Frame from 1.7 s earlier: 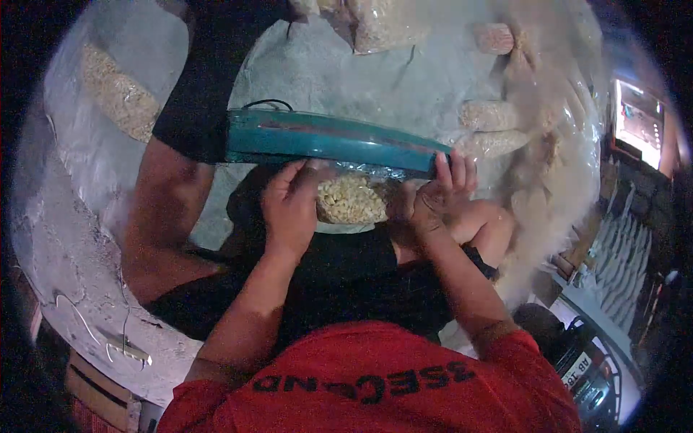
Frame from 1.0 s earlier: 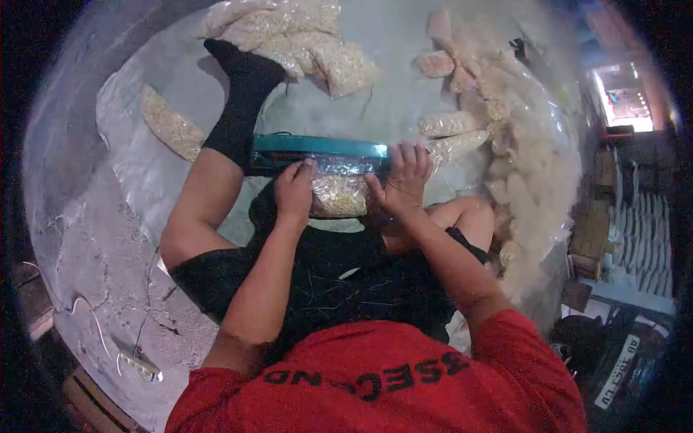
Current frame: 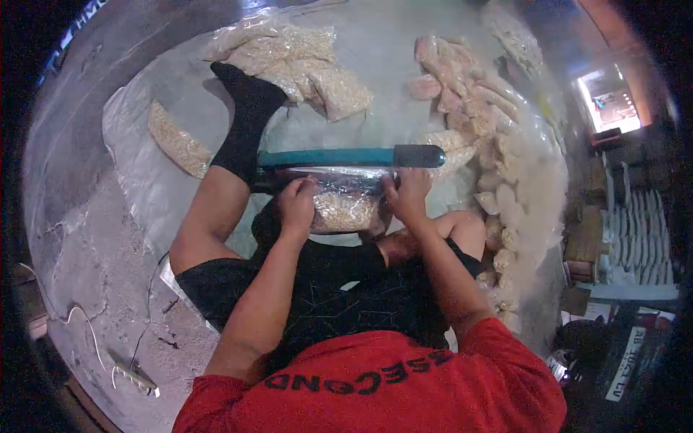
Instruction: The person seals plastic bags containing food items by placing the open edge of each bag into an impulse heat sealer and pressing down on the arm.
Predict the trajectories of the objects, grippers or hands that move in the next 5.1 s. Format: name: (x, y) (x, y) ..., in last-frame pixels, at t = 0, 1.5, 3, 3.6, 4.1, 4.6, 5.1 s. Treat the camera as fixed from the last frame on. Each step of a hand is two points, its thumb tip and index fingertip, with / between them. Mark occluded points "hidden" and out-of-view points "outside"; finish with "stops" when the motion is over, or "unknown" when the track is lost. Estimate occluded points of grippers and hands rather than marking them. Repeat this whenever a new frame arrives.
clear plastic bag of pale snacks: (346, 207) (468, 269) hidden hidden hidden hidden hidden
clear plastic bag of pale snacks: hidden hidden (492, 248) (535, 243) (377, 231) (367, 225) (367, 226)
left hand: (311, 180)/(314, 185) (470, 323)/(495, 296) (385, 250)/(378, 244) (440, 271)/(431, 241) (351, 217)/(350, 215) (328, 212)/(327, 221) (322, 199)/(321, 202)
right hand: (387, 179)/(398, 171) (489, 284)/(481, 281) (483, 245)/(486, 242) (542, 248)/(546, 245) (402, 211)/(398, 213) (402, 201)/(400, 201) (406, 204)/(403, 203)

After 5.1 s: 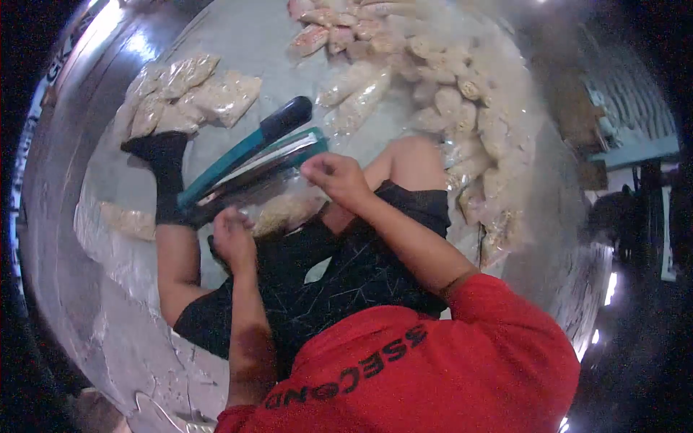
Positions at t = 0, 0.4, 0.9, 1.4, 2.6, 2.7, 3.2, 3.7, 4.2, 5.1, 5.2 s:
clear plastic bag of pale snacks: (284, 209) (274, 207) (273, 211) (270, 206) (272, 196) (271, 197) (270, 197) (268, 200) (267, 200) (259, 194) (260, 190)
left hand: (233, 208)/(238, 209) (234, 206)/(239, 207) (234, 208)/(233, 210) (232, 202)/(234, 199) (224, 190)/(234, 189) stops
right hand: (305, 168)/(308, 168) (306, 164)/(310, 164) (306, 159)/(304, 160) (299, 151)/(301, 156) (298, 147)/(303, 157) (298, 147)/(304, 157) (299, 149)/(305, 162) (294, 156)/(302, 171) (297, 121)/(304, 108) (280, 135)/(285, 125) (278, 140)/(287, 126)

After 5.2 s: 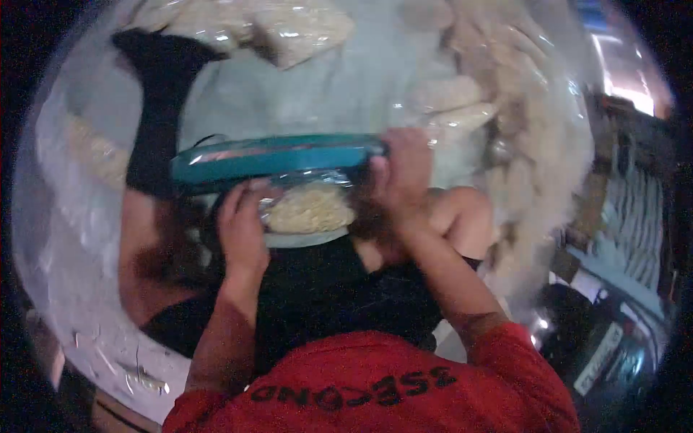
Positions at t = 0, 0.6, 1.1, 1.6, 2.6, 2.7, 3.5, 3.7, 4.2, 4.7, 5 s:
teal impulse heat sealer: (292, 161) (291, 165) (284, 166) (278, 163) (298, 144) stops
clear plastic bag of pale snacks: (309, 205) (315, 209) (314, 215) (309, 214) (321, 220) (340, 238) (459, 304) (458, 313) outside hidden hidden
clear plastic bag of pale snacks: hidden hidden hidden hidden hidden hidden hidden hidden hidden (512, 167) (548, 276)
left hand: (257, 188)/(266, 183) (260, 190)/(271, 187) (264, 191)/(277, 187) (267, 183)/(275, 181) (280, 202)/(282, 196) (309, 230)/(308, 223) (465, 345)/(486, 320) (441, 346)/(469, 327) unknown
right hand: (370, 155)/(384, 135) (366, 170)/(393, 140) (364, 181)/(391, 155) (365, 171)/(390, 149) (379, 209)/(388, 192) (373, 263)/(363, 248) (476, 300)/(469, 293) (496, 301)/(482, 296) (493, 149)/(510, 148) (513, 188)/(518, 178) (563, 269)/(574, 263)

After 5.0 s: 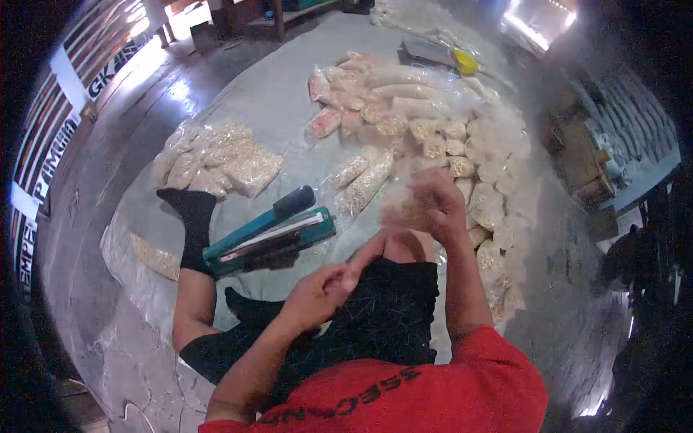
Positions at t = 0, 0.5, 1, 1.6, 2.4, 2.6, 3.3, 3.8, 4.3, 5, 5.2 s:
clear plastic bag of pale snacks: (405, 206) (286, 281) (282, 282) (281, 276) (283, 276) (282, 274) (280, 273) (283, 267) stops
left hand: (348, 285)/(339, 267) (263, 276)/(263, 273) (247, 275)/(250, 276) (246, 272)/(246, 274) (242, 264)/(246, 266) (239, 264)/(244, 263) (244, 263)/(250, 265) (242, 253)/(248, 252) (242, 253)/(251, 254) stops
right hand: (420, 192)/(416, 180) (307, 263)/(303, 245) (307, 255)/(308, 253) (308, 247)/(308, 246) (306, 233)/(307, 239) (301, 234)/(305, 237) (305, 230)/(303, 237) (306, 228)/(305, 237) (307, 227)/(306, 236) (308, 201)/(314, 191) (278, 214)/(277, 200)

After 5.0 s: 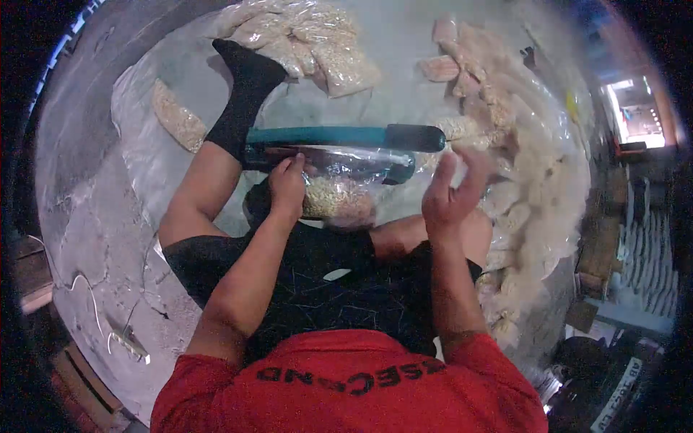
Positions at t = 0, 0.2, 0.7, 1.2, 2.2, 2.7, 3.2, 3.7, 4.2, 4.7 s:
teal impulse heat sealer: (336, 148) (336, 146) (329, 158) (328, 162) (329, 154) (334, 149) stops
clear plastic bag of pale snacks: (336, 193) (336, 191) (338, 189) (337, 184) (338, 191) (340, 194) (344, 194) (455, 276) (466, 268) (294, 131)
left hand: (300, 156)/(309, 163) (299, 155)/(309, 164) (299, 160)/(305, 164) (298, 158)/(305, 161) (305, 159)/(309, 163) (304, 156)/(309, 162) (317, 168)/(318, 171) (400, 227)/(429, 227) (456, 318)/(486, 300) (312, 76)/(293, 65)
right hand: (443, 152)/(452, 145) (397, 143)/(406, 126) (385, 154)/(392, 137) (372, 158)/(394, 135) (376, 162)/(396, 139) (411, 155)/(432, 138) (387, 173)/(394, 170) (476, 293)/(467, 257) (490, 286)/(479, 282) (478, 207)/(486, 202)

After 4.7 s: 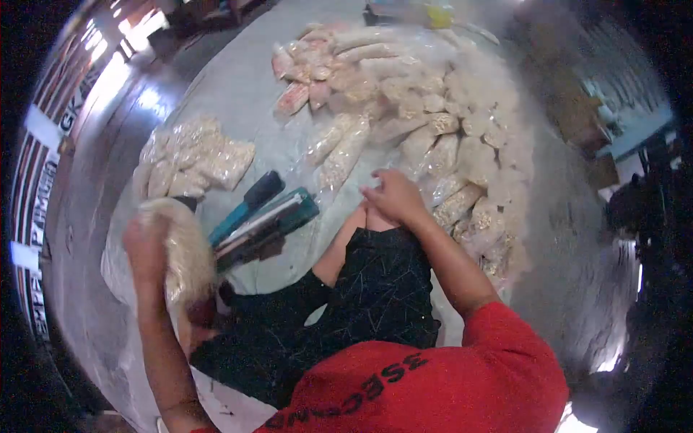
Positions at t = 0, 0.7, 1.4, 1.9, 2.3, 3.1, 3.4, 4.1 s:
clear plastic bag of pale snacks: hidden (476, 229) (467, 249) (277, 282) (270, 261) (263, 264) stops
left hand: (164, 219)/(158, 217) (271, 289)/(264, 283) (314, 300)/(311, 293) (261, 267)/(254, 246) (241, 264)/(244, 263) (229, 258)/(232, 260) stops
right hand: (366, 188)/(379, 176) (453, 249)/(473, 243) (486, 245)/(487, 244) (297, 266)/(305, 259) (292, 229)/(295, 228) (278, 217)/(280, 218) (278, 220)/(280, 224) (284, 218)/(287, 227)

